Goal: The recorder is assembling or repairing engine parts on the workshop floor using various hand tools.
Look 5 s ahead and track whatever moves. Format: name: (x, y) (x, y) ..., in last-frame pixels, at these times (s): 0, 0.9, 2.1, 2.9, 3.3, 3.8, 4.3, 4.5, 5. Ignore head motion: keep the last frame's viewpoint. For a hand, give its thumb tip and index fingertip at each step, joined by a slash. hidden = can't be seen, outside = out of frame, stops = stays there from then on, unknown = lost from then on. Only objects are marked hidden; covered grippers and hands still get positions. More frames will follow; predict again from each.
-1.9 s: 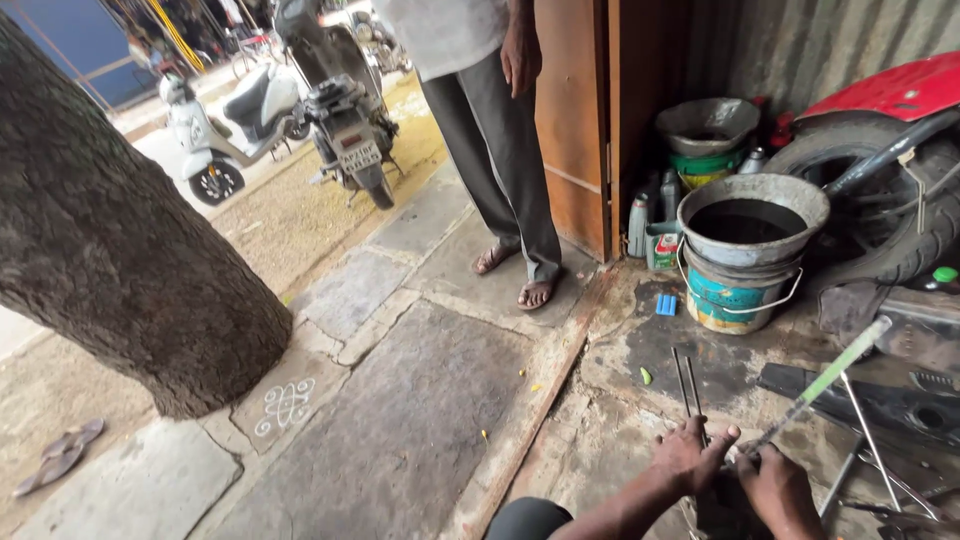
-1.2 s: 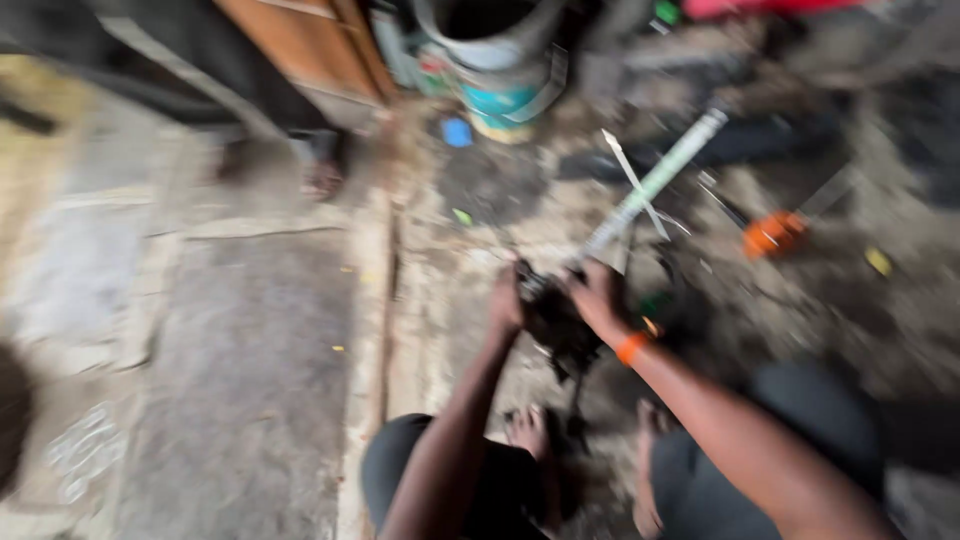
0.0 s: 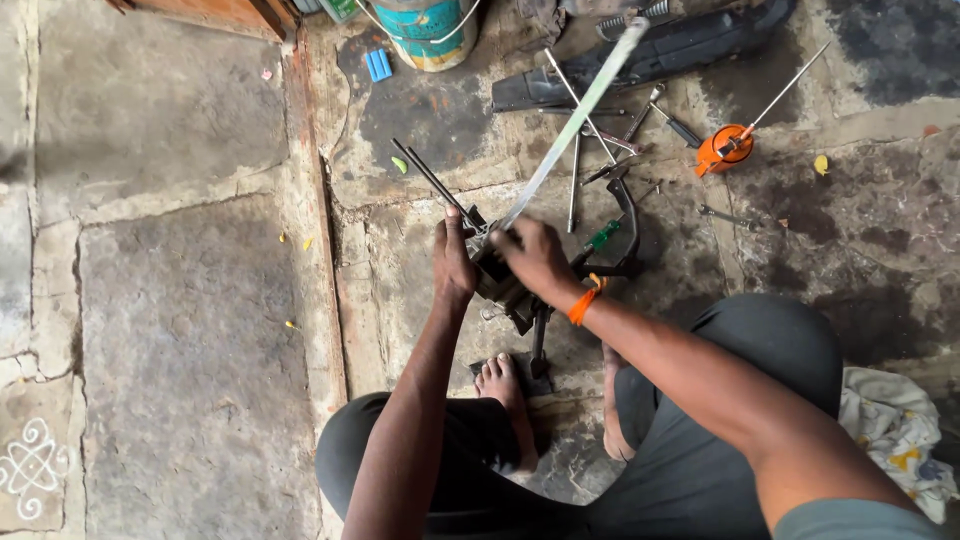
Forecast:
green and steel hacksaw blade: (571, 126) (576, 130) (572, 130) (577, 127) (607, 253) (617, 244) (642, 227) (638, 234) (623, 249)
engine crankcase with long studs and stand: (502, 278) (510, 283) (513, 278) (524, 279) (526, 279) (513, 245) (496, 225) (498, 225) (506, 225)
left hand: (447, 213)/(456, 218) (457, 213)/(458, 219) (460, 215)/(464, 220) (471, 215)/(462, 230) (501, 254)/(464, 236) (499, 218)/(490, 183) (485, 216)/(498, 179) (516, 186)/(491, 163) (513, 161)/(488, 159)
right hand: (498, 234)/(506, 236) (500, 229)/(517, 240) (502, 227)/(511, 234) (534, 195)/(529, 197) (549, 185)/(545, 157) (538, 209)/(534, 189) (546, 231)/(540, 215) (544, 218)/(545, 215) (536, 250)/(540, 242)

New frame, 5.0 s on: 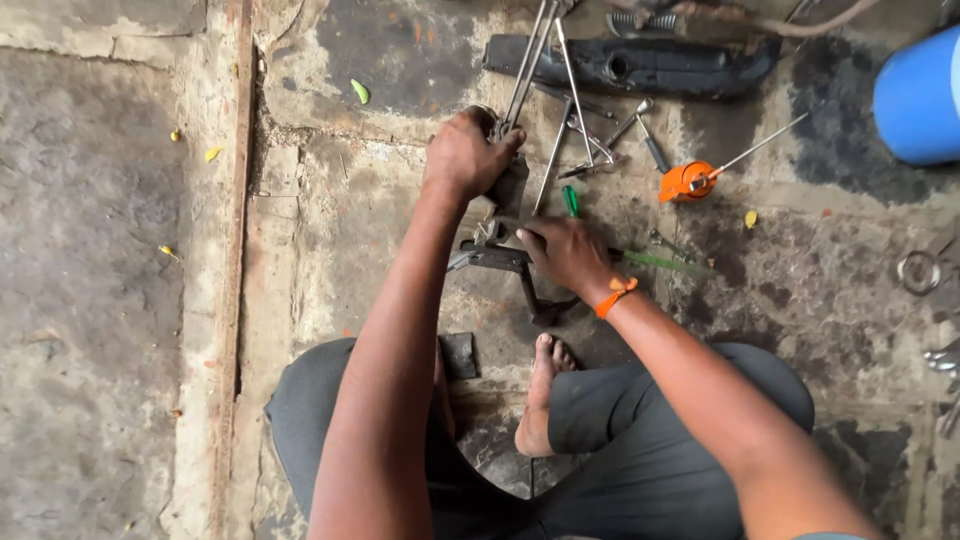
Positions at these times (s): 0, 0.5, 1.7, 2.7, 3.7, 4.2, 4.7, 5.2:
green and steel hacksaw blade: (612, 252) (614, 243) (611, 244) (617, 243) (620, 240) (623, 232) (612, 241) (615, 241)
engine crankcase with long studs and stand: (492, 198) (497, 196) (499, 189) stops
left hand: (521, 131)/(487, 118) (518, 131)/(491, 125) (525, 126)/(498, 122) (524, 122)/(498, 117) (532, 97)/(493, 107) (527, 85)/(494, 109) (506, 77)/(490, 115) (514, 82)/(497, 119)
right hand: (523, 233)/(526, 225) (529, 233)/(514, 221) (536, 217)/(522, 201) (540, 208)/(527, 195) (538, 212)/(524, 194) (545, 207)/(529, 190) (527, 224)/(515, 211) (539, 214)/(526, 201)

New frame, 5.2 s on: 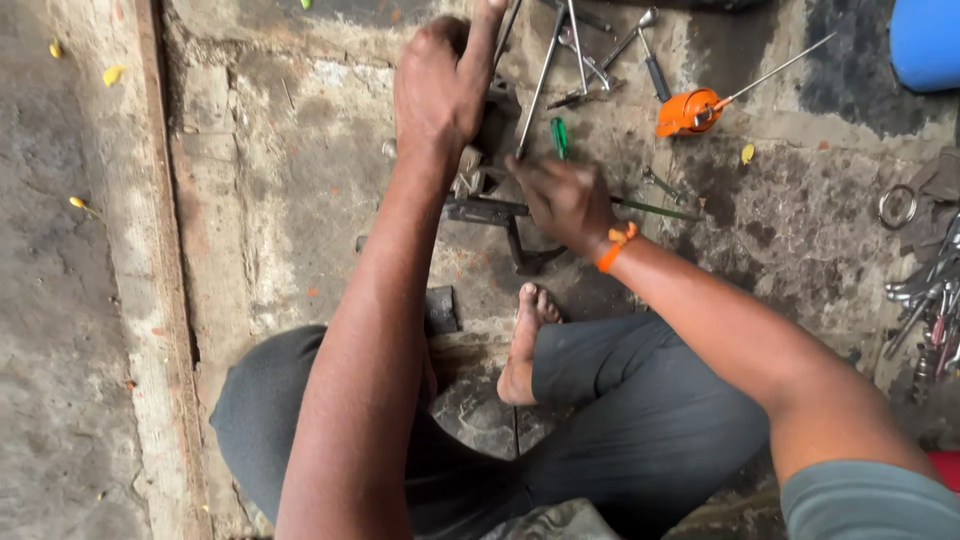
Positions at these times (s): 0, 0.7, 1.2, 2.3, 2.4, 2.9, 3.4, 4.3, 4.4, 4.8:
green and steel hacksaw blade: (609, 199) (617, 161) (617, 174) (620, 198) (628, 199) (630, 186) (631, 184) (618, 192) (617, 188) (620, 160)
right hand: (525, 170)/(510, 155) (524, 130)/(524, 122) (514, 143)/(511, 137) (533, 152)/(539, 145) (533, 158)/(541, 146) (536, 147)/(538, 137) (531, 150)/(542, 147) (526, 152)/(533, 143) (523, 158)/(528, 150) (523, 126)/(524, 106)

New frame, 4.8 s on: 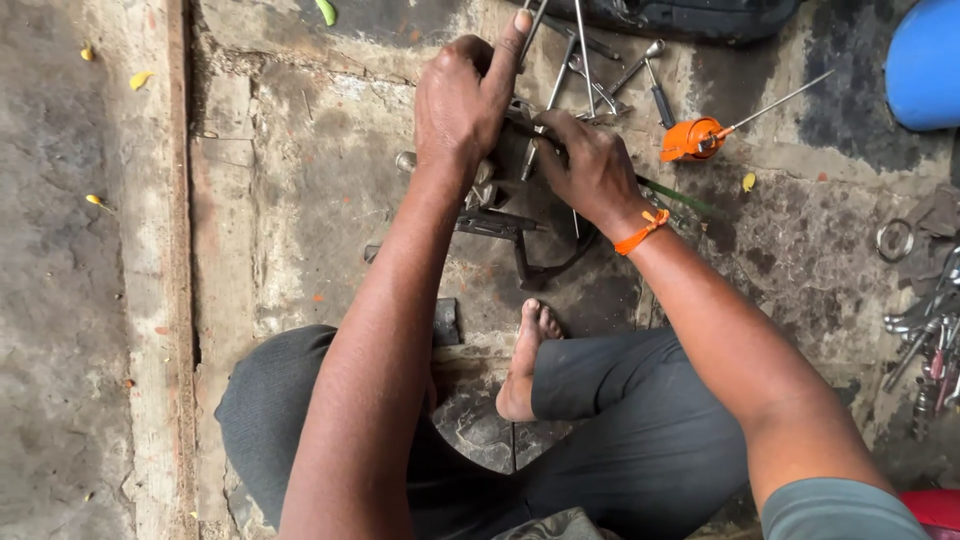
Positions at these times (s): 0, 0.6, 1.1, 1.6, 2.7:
green and steel hacksaw blade: (633, 177) (621, 195) (635, 199) (633, 182) (628, 212)
right hand: (540, 142)/(542, 123) (531, 170)/(525, 162) (535, 172)/(530, 165) (542, 155)/(541, 152) (541, 164)/(541, 153)

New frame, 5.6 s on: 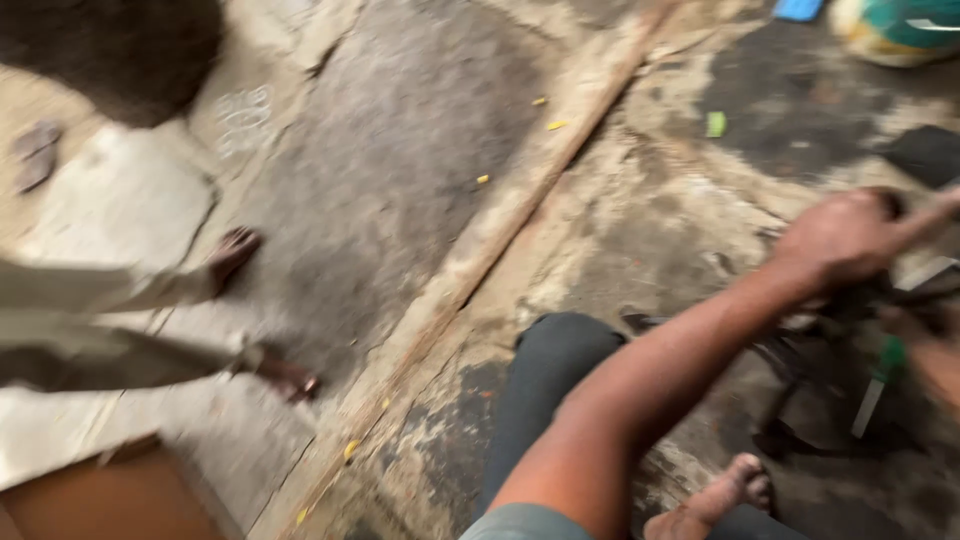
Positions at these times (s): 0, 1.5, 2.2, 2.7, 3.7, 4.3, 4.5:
engine crankcase with long studs and stand: (833, 307) (832, 291) (830, 291) (821, 289) (825, 288) (811, 292) (815, 290)
left hand: (932, 205)/(879, 221) (928, 200)/(851, 218) (924, 196)/(849, 217) (922, 195)/(849, 216) (931, 194)/(854, 229) stops

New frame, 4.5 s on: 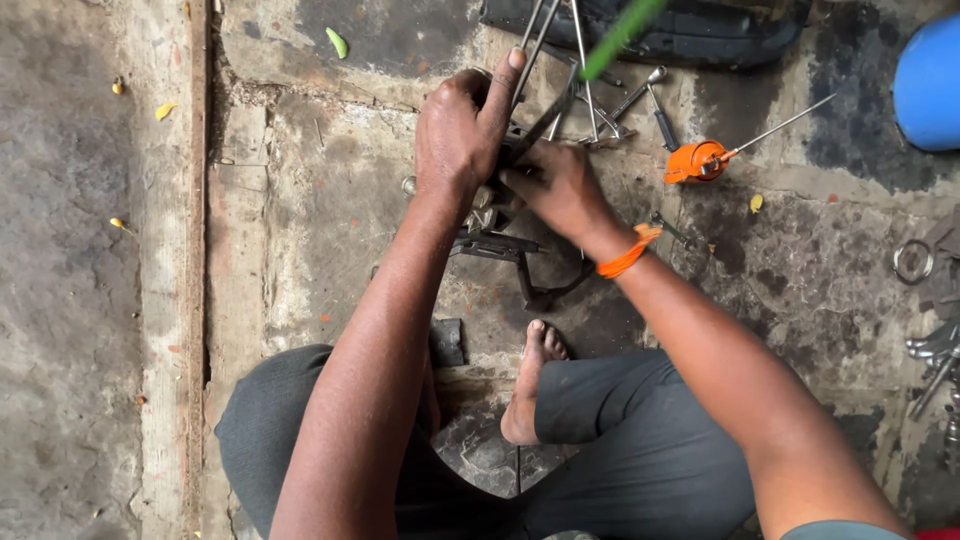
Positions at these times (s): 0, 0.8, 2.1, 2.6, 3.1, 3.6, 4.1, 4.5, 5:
green and steel hacksaw blade: (585, 75) (589, 70) (565, 57) (561, 55) (566, 60) (578, 55) (563, 60) (570, 59) (546, 67)
left hand: (515, 56)/(494, 105) (513, 55)/(494, 102) (502, 58)/(482, 116) (505, 60)/(484, 106) (504, 60)/(483, 105) (500, 60)/(480, 118) stops

